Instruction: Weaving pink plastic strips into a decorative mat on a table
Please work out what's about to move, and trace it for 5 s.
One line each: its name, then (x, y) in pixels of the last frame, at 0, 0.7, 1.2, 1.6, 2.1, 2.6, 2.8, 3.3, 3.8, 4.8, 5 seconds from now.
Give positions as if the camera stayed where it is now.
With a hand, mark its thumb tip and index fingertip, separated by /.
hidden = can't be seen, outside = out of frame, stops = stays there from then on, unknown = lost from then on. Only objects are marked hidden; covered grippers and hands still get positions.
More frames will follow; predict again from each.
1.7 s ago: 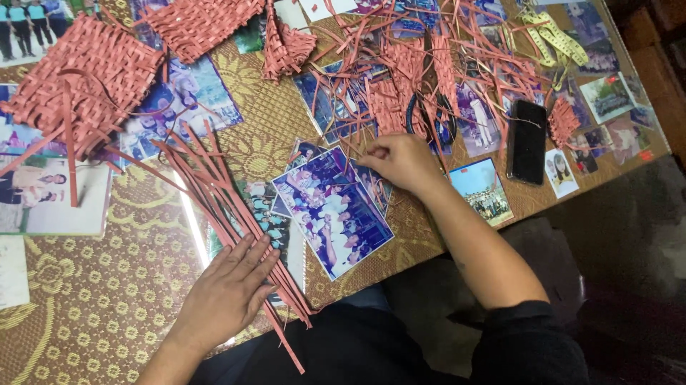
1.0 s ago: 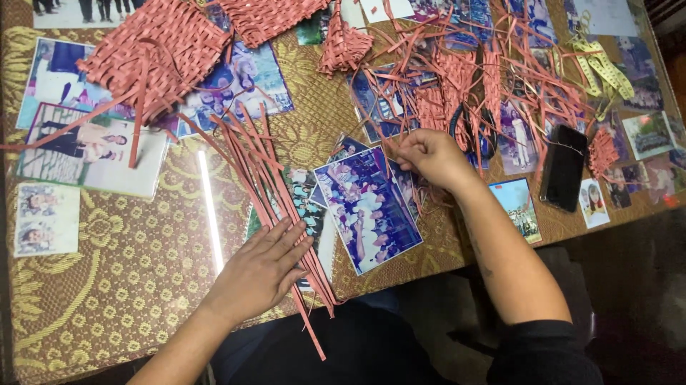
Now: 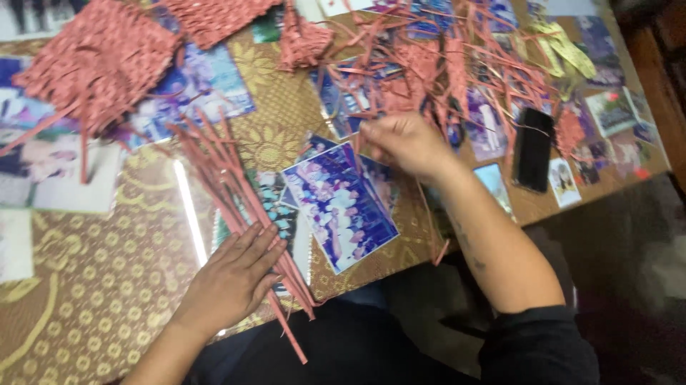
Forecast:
pink plastic strip: (415, 184) (347, 181) (383, 196) (415, 177) (384, 177) (345, 188) (336, 184) (330, 185) (331, 177) (314, 175) (312, 176)
right hand: (363, 129)/(373, 154) (272, 182)/(282, 201) (328, 208)/(331, 221) (354, 200)/(356, 189) (310, 174)/(320, 188) (278, 188)/(274, 187) (267, 184)/(264, 184) (262, 188)/(257, 186) (258, 190)/(257, 190) (253, 196)/(251, 192) (252, 196)/(248, 194)

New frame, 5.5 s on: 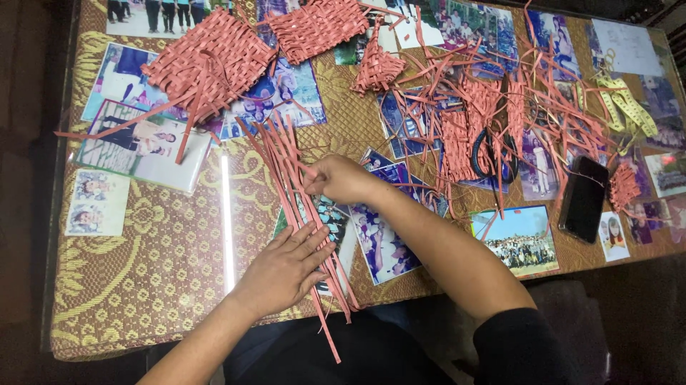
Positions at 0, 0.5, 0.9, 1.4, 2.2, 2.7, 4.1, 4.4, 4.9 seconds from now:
pink plastic strip: (367, 184) (361, 180) (363, 181) (356, 181) (345, 180) (340, 183) (334, 167) (329, 171) (330, 183)
right hand: (310, 193)/(305, 192) (302, 190)/(301, 189) (301, 188)/(304, 186) (301, 190)/(303, 184) (299, 192)/(295, 179) (306, 203)/(291, 177) (317, 181)/(313, 189) (332, 176)/(325, 166) (314, 191)/(315, 191)

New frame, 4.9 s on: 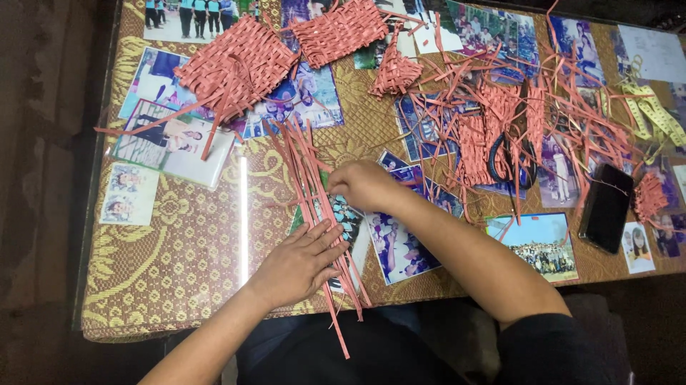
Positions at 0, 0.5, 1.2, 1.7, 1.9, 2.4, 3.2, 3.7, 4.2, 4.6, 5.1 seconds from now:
pink plastic strip: (345, 184) (331, 215) (328, 218) (323, 225) stops
right hand: (330, 192)/(331, 192) (335, 216)/(336, 215) (336, 214)/(337, 215) (346, 219)/(344, 221) (349, 222)/(350, 223) (318, 255)/(306, 216) (427, 135)/(431, 130) (504, 124)/(494, 124) (472, 138)/(477, 135) (439, 141)/(438, 144) (534, 97)/(541, 77)

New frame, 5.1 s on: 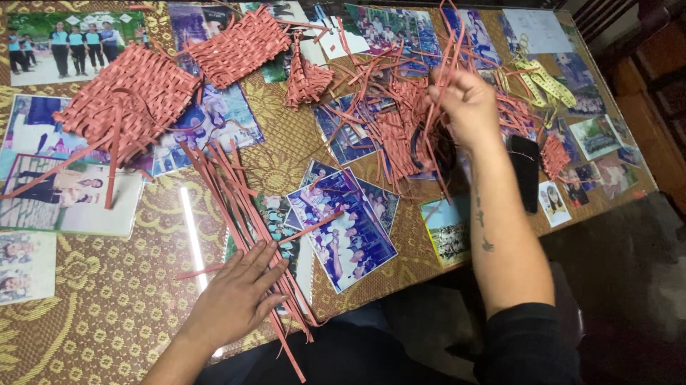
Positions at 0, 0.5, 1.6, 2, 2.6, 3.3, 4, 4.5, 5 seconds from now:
pink plastic strip: hidden hidden (423, 91) (437, 85) (461, 81) (348, 209) (334, 184) (329, 174) (327, 202)
right hand: (432, 91)/(434, 72) outside/(528, 26) (406, 108)/(407, 109) (418, 100)/(418, 82) (442, 88)/(446, 86) (321, 220)/(321, 210) (317, 188)/(320, 179) (307, 176)/(302, 160) (286, 233)/(287, 235)

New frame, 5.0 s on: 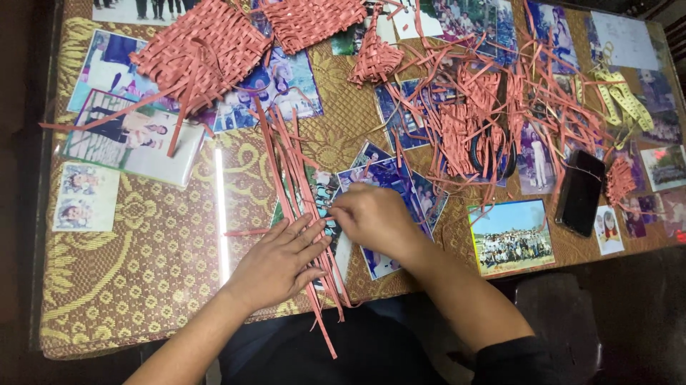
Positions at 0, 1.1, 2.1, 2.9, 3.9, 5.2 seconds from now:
pink plastic strip: (381, 187) (375, 180) (361, 185) (356, 162) (356, 156) (354, 175)
right hand: (334, 211)/(335, 214) (328, 205)/(337, 209) (334, 189)/(327, 185) (319, 167)/(315, 166) (315, 163)/(310, 164) (319, 192)/(316, 192)

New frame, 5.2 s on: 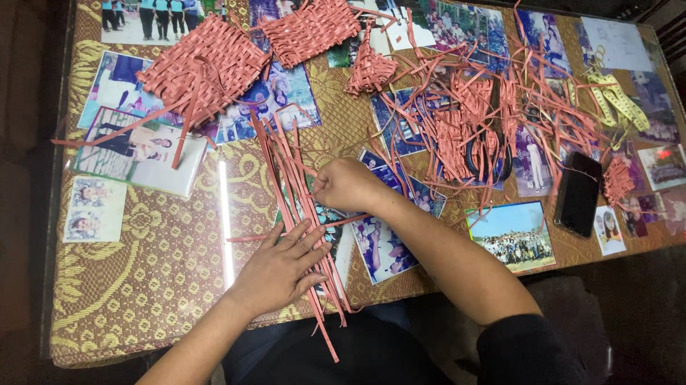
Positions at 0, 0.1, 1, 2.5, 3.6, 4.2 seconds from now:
pink plastic strip: (352, 180) (352, 179) (347, 181) (341, 177) (333, 181) (332, 181)

